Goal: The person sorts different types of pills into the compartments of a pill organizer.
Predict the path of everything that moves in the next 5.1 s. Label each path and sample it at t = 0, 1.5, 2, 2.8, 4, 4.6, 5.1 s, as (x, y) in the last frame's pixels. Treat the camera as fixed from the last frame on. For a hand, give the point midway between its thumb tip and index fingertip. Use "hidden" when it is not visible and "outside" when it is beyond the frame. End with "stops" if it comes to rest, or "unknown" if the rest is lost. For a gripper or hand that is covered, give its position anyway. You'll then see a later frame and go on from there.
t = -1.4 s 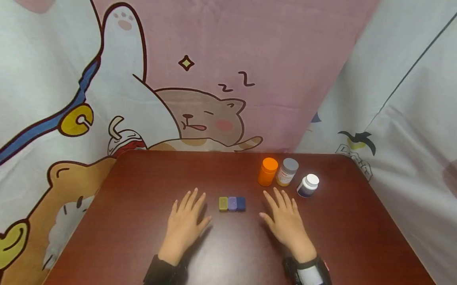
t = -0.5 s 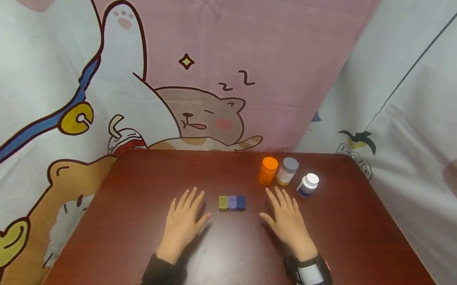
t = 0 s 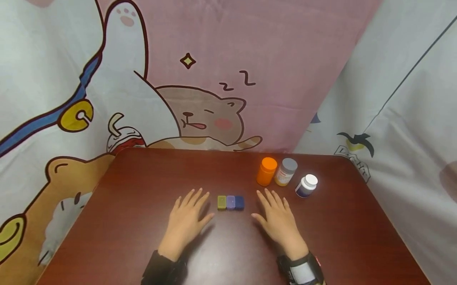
orange pill bottle: (266, 175) (266, 175) (266, 175) (266, 175) (264, 196) (239, 231) (235, 237)
orange bottle cap: (268, 164) (268, 164) (268, 164) hidden (267, 187) (241, 227) (238, 231)
left hand: (209, 206) (230, 208) (231, 207) (231, 207) (229, 208) (238, 240) (241, 239)
right hand: (254, 205) (234, 203) (234, 188) (253, 162) (259, 188) (233, 230) (227, 236)

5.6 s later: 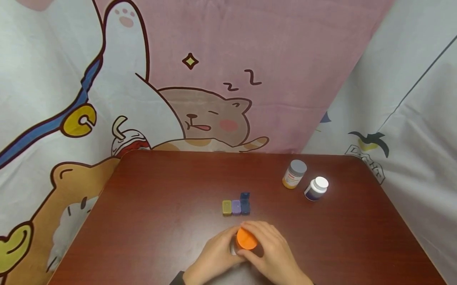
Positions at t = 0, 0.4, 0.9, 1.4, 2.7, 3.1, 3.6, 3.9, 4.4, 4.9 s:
right hand: (238, 241) (241, 240) (241, 240) (240, 238) (241, 238) (247, 238) (245, 239) (241, 239) (239, 242) (239, 243)

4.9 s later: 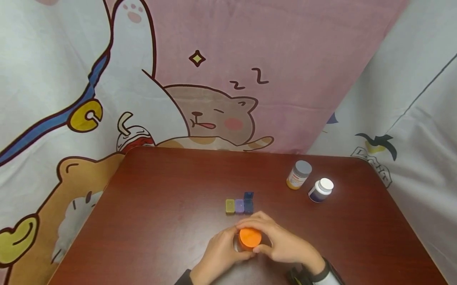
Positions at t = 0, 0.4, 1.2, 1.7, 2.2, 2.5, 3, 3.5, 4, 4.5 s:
right hand: (243, 243) (251, 242) (250, 242) (245, 241) (246, 240) (250, 237) (259, 242) (254, 243) (243, 241) (236, 245)

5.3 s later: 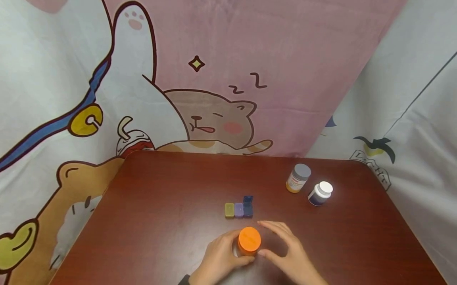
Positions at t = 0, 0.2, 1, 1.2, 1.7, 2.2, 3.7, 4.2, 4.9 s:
orange bottle cap: (250, 238) (250, 239) (249, 238) (249, 238) (249, 238) (263, 234) (319, 249) (324, 248) (324, 248)
left hand: (251, 250) (251, 250) (249, 250) (248, 251) (249, 250) (252, 250) (252, 250) (236, 242) (230, 211)
right hand: (257, 242) (263, 249) (247, 245) (244, 244) (244, 241) (261, 237) (315, 253) (276, 248) (243, 247)

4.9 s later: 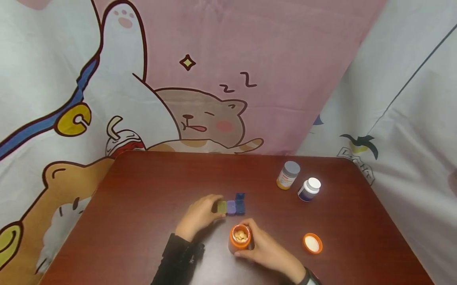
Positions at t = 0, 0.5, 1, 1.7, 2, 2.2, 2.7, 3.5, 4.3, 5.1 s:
orange pill bottle: (240, 240) (256, 210) (253, 204) (252, 201) (251, 201) (250, 201) (250, 202) (251, 204) (245, 230) (238, 236)
right hand: (236, 243) (251, 213) (250, 205) (251, 202) (250, 201) (250, 201) (250, 202) (252, 204) (241, 233) (235, 239)

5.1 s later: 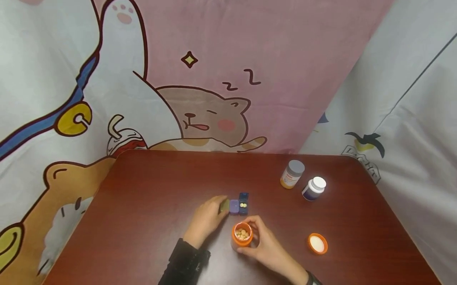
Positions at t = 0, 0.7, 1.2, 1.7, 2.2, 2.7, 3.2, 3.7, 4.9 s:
orange bottle cap: (318, 244) (318, 244) (317, 244) (317, 245) (286, 233) (249, 230) (245, 229) stops
left hand: (226, 206) (235, 233) (248, 242) stops
right hand: (239, 240) (263, 241) (306, 247) (311, 249) (279, 234) (249, 241) (242, 240) (240, 235) (240, 237)

